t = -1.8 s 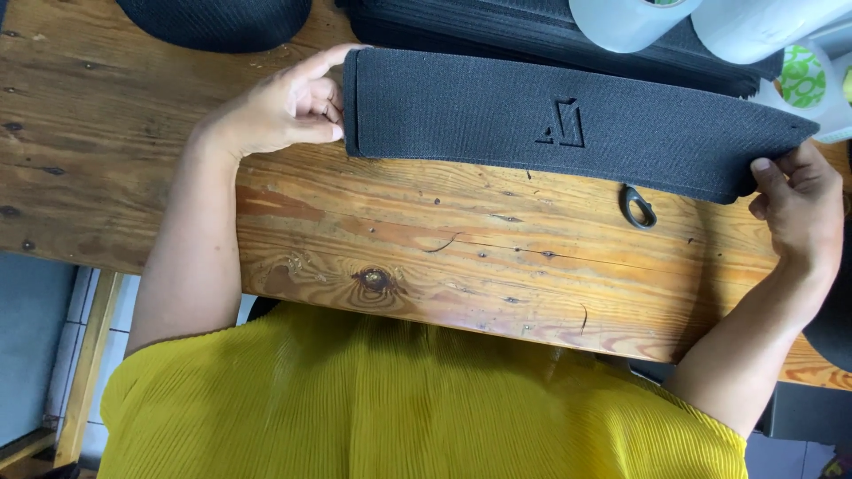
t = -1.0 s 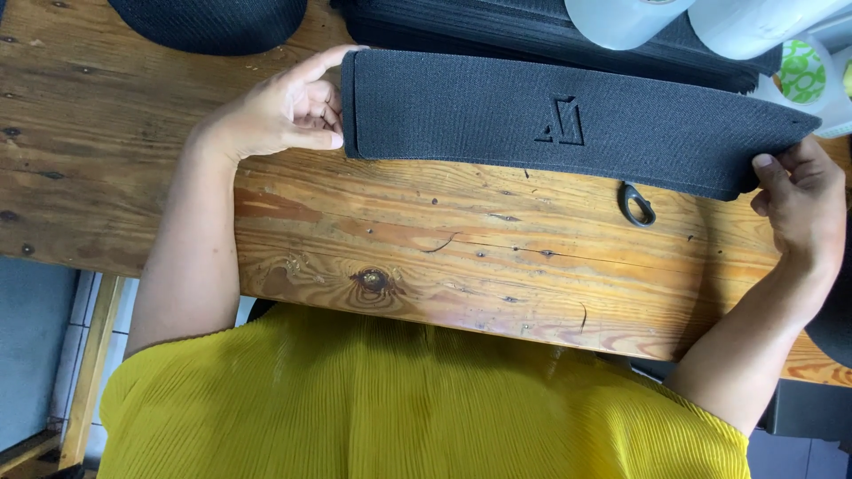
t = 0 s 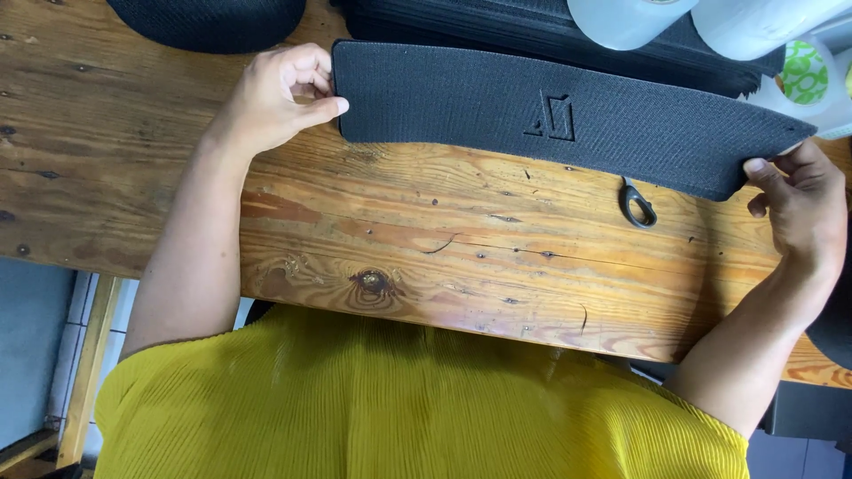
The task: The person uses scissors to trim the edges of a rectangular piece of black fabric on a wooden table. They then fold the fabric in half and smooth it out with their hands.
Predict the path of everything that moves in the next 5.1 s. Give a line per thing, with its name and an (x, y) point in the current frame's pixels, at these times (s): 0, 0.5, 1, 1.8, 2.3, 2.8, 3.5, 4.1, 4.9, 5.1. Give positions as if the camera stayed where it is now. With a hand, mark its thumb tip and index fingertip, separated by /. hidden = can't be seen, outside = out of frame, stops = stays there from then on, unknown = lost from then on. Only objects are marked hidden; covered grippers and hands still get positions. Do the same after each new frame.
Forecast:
black fabric strips with logo cutout: (562, 114) (553, 119) (542, 115) (534, 114) (532, 110) (529, 110) (556, 118) (570, 123) (571, 130) (570, 121)
left hand: (345, 109)/(334, 95) (337, 101)/(322, 92) (327, 92)/(318, 85) (330, 72)/(308, 80) (316, 59)/(298, 79) (317, 57)/(296, 69) (341, 77)/(322, 87) (356, 92)/(344, 89) (365, 92)/(349, 84) (366, 90)/(349, 83)
right hand: (749, 162)/(761, 159) (733, 166)/(751, 169) (726, 166)/(752, 169) (724, 156)/(740, 152) (736, 147)/(754, 165) (733, 149)/(737, 166) (764, 154)/(773, 171) (780, 152)/(801, 168) (782, 151)/(797, 156) (780, 150)/(792, 156)

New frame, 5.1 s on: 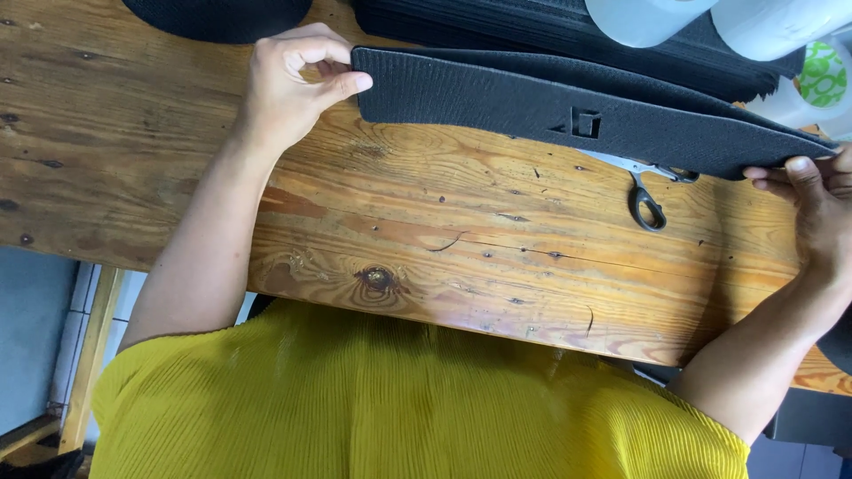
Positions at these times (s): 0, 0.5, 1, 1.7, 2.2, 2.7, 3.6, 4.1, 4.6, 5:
black fabric strips with logo cutout: (583, 117) (584, 123) (585, 125) (556, 118) (543, 114) (538, 110) (536, 110) (555, 113) (578, 118) (567, 140)
left hand: (375, 80)/(358, 73) (372, 84)/(345, 78) (373, 84)/(352, 78) (347, 58)/(327, 57) (329, 41)/(311, 51) (323, 40)/(307, 42) (326, 43)/(305, 44) (338, 55)/(319, 54) (355, 74)/(347, 68) (354, 92)/(345, 89)
right hand: (797, 151)/(809, 157) (796, 151)/(807, 144) (792, 152)/(804, 160) (765, 159)/(777, 179) (758, 158)/(771, 164) (751, 157)/(764, 179) (752, 158)/(754, 175) (779, 152)/(784, 169) (808, 147)/(812, 163) (781, 163)/(784, 183)

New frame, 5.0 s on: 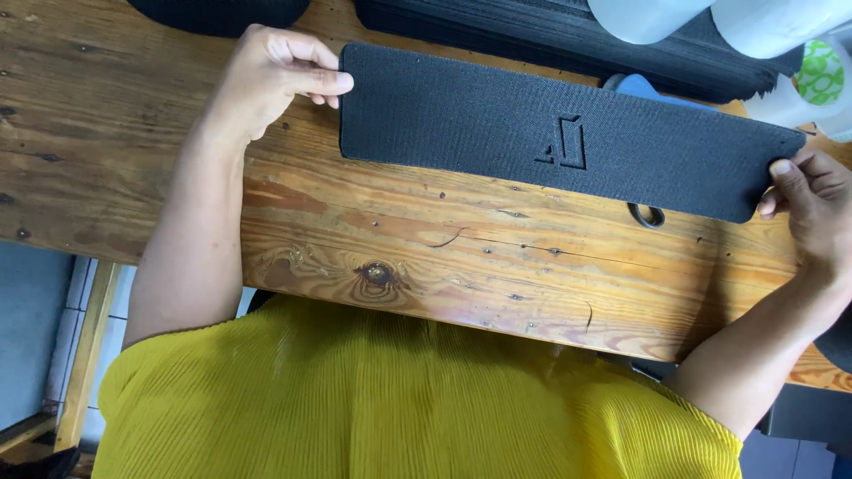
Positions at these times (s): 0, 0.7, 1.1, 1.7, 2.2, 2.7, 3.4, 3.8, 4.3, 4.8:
black fabric strips with logo cutout: (567, 136) (564, 137) (558, 145) (558, 148) (568, 142) (569, 140) (562, 138) (532, 129) (454, 132) (441, 130)
left hand: (355, 86)/(345, 83) (358, 99)/(354, 84) (365, 102)/(380, 61) (366, 104)/(381, 69) (369, 102)/(362, 91) (368, 93)/(356, 82) (363, 96)/(350, 85) (332, 79)/(316, 67) (255, 54)/(252, 49) (243, 47)/(236, 29)
right hand: (778, 161)/(781, 180) (767, 165)/(769, 181) (754, 166)/(756, 184) (754, 167)/(753, 179) (769, 158)/(772, 174) (773, 156)/(778, 173) (768, 155)/(775, 171) (735, 156)/(738, 174) (662, 185)/(678, 205) (647, 187)/(664, 205)

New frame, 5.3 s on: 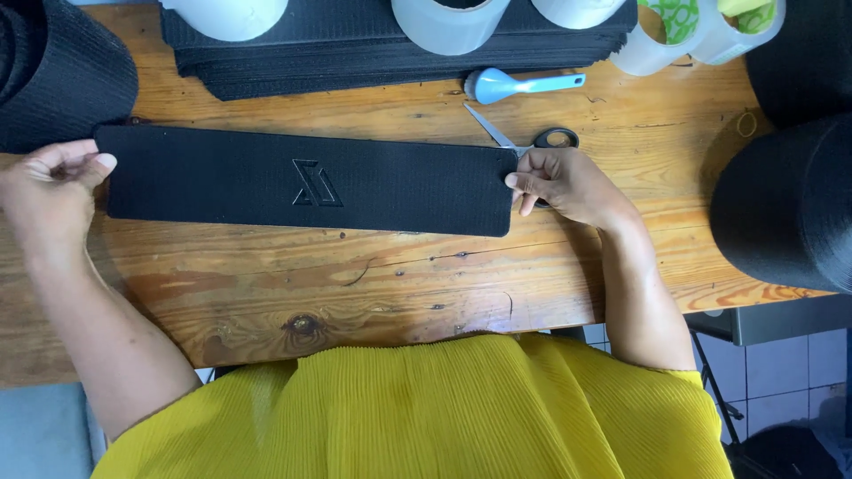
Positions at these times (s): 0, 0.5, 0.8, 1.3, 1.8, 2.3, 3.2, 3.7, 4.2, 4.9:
black-handled scissors: (519, 150) (519, 150) (515, 152) (543, 137) stops
right hand: (509, 180)/(522, 192) (507, 179)/(520, 189) (511, 172)/(516, 189) (541, 155)/(536, 150) (517, 156)/(519, 156) (508, 161)/(514, 164) (507, 164)/(515, 161) (507, 162)/(518, 164) (504, 163)/(516, 163) (507, 179)/(508, 157)

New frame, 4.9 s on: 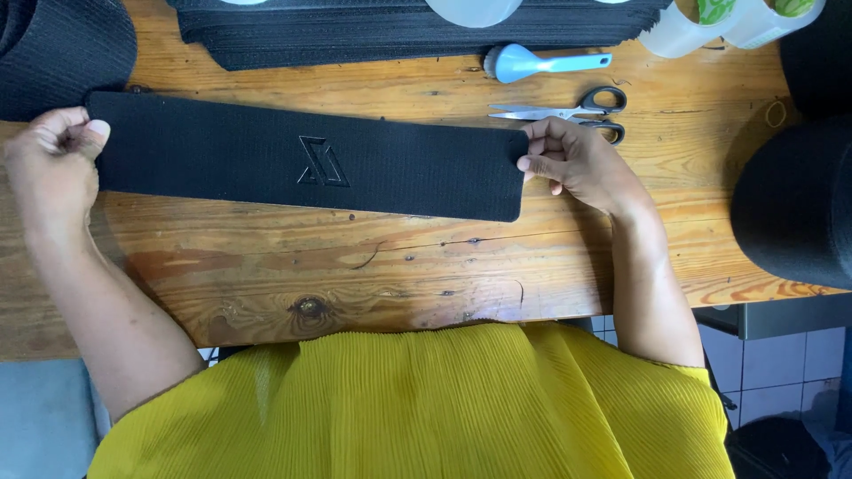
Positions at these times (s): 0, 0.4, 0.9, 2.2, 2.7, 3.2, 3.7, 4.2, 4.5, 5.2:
black fabric strips with logo cutout: (314, 160) (314, 160) (315, 159) (313, 155) (314, 158) (311, 160) (311, 159) (313, 160) (326, 157) (418, 176)
left hand: (102, 123)/(91, 108) (108, 124)/(94, 111) (109, 124)/(97, 113) (105, 127)/(94, 114) (105, 129)/(92, 116) (103, 126)/(89, 115) (102, 124)/(90, 114) (102, 123)/(90, 115) (121, 128)/(106, 114) (222, 159)/(222, 151)
right hand: (522, 165)/(523, 141) (517, 160)/(526, 126) (522, 162)/(511, 155) (521, 156)/(529, 135) (516, 166)/(541, 136) (516, 171)/(541, 143) (516, 167)/(542, 145) (516, 169)/(539, 148) (532, 165)/(552, 146) (618, 169)/(634, 159)

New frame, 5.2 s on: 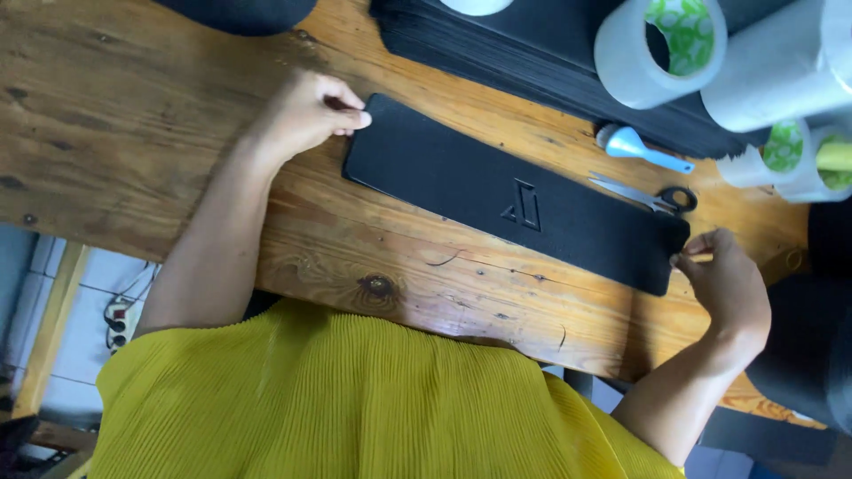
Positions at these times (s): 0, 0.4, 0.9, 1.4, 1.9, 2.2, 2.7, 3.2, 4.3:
black fabric strips with logo cutout: (519, 202) (504, 199) (503, 199) (507, 197) (517, 205) (517, 204) (464, 214) (469, 216) (479, 222)
left hand: (367, 123)/(366, 115) (367, 123)/(367, 117) (363, 121)/(368, 111) (364, 118)/(371, 108) (384, 137)/(372, 124) (373, 157)/(368, 158) (369, 157)/(375, 177) (384, 165)/(391, 168) (386, 172)/(388, 177)
right hand: (677, 258)/(692, 254) (482, 143)/(475, 128) (389, 130)/(379, 90) (381, 124)/(383, 93) (380, 105)/(388, 104) (378, 108)/(384, 106) (386, 92)/(392, 98) (403, 87)/(409, 100) (398, 92)/(407, 107)

